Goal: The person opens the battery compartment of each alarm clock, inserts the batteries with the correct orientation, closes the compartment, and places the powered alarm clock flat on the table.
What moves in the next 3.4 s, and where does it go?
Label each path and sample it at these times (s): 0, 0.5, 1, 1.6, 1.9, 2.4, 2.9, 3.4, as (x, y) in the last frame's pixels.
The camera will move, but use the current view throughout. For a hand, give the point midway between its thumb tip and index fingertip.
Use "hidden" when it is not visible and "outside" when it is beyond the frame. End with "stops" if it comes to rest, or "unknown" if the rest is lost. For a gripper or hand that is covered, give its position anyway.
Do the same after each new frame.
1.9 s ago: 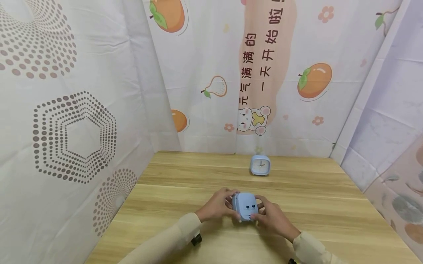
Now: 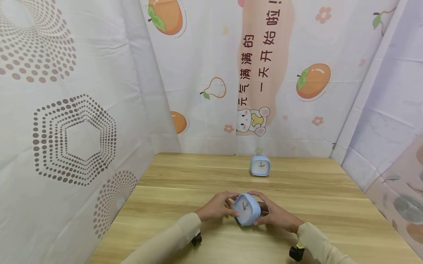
light blue alarm clock: (247, 210) (244, 211) (244, 211) (242, 206) (241, 199) (235, 180) (231, 168) (228, 166)
left hand: (240, 207) (239, 210) (237, 211) (234, 209) (232, 202) (227, 183) (224, 172) (221, 169)
right hand: (251, 209) (248, 210) (251, 218) (251, 208) (249, 198) (243, 178) (239, 165) (235, 163)

